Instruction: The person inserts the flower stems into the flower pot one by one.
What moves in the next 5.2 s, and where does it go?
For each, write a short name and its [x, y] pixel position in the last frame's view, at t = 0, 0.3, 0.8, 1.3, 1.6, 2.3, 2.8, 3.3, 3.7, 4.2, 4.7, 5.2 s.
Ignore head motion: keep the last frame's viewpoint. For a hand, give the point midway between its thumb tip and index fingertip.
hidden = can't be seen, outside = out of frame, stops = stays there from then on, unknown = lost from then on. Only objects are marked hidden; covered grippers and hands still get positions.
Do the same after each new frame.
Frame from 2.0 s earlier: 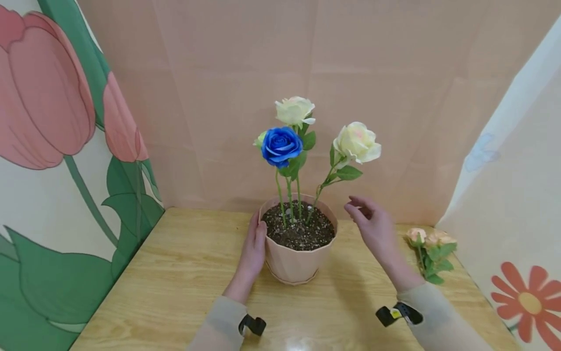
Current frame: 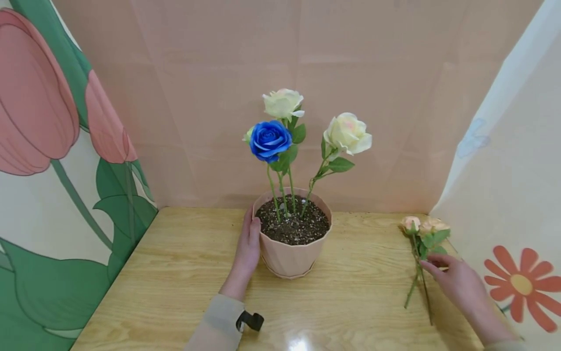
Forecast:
small peach rose with dark stem: [417, 258] [417, 258] [417, 258] [417, 259] [418, 259] [424, 248] [414, 235] [403, 206] [397, 191] [389, 168] [357, 149] [318, 156]
right hand: [435, 257] [433, 263] [433, 268] [432, 269] [431, 271] [438, 263] [426, 246] [411, 227] [400, 217] [384, 201] [352, 187] [320, 186]

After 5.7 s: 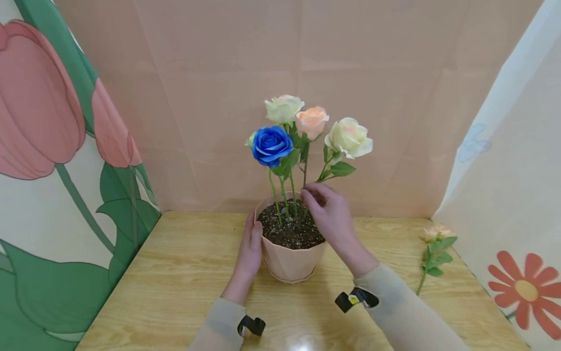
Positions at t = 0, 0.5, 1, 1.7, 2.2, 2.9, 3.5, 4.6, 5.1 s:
small peach rose with dark stem: [306, 164] [299, 169] stops
right hand: [312, 191] [309, 195] [308, 200] [306, 202] [307, 203] [307, 202] [308, 202] [329, 211] [357, 212]

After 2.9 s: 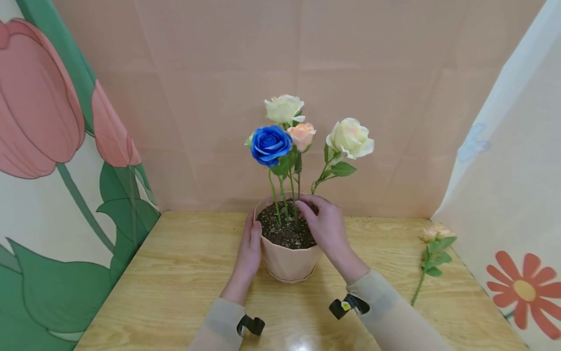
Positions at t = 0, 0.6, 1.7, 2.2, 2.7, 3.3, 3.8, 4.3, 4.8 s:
right hand: [307, 201] [307, 202] [328, 210] [357, 212] [383, 215] [413, 221] [433, 233] [440, 244] [440, 251]

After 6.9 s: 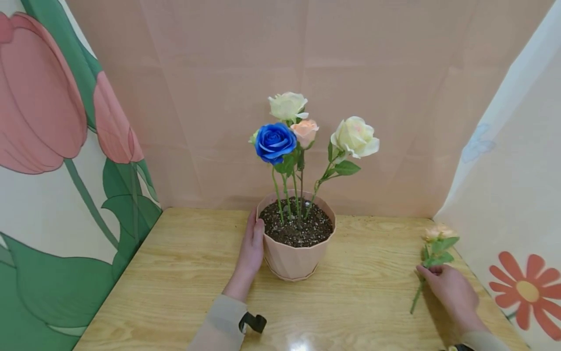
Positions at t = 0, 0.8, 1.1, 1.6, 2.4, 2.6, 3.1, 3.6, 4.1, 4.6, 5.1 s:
large peach rose with leafy green stem: [428, 262] [433, 263] [435, 264] [438, 247] [431, 209] [426, 204] [417, 190] [399, 175] [363, 163] [340, 157] [319, 163]
right hand: [434, 270] [442, 273] [447, 272] [446, 256] [425, 232] [421, 227] [405, 216] [385, 207] [356, 196] [337, 187] [322, 192]

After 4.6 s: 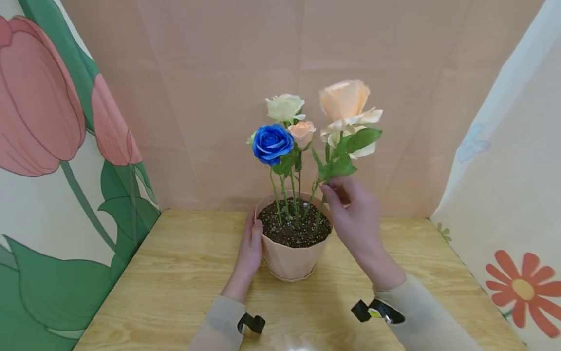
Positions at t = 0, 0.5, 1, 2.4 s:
large peach rose with leafy green stem: [335, 158] [316, 164] [312, 169] [307, 176]
right hand: [334, 187] [320, 193] [317, 196] [314, 204]

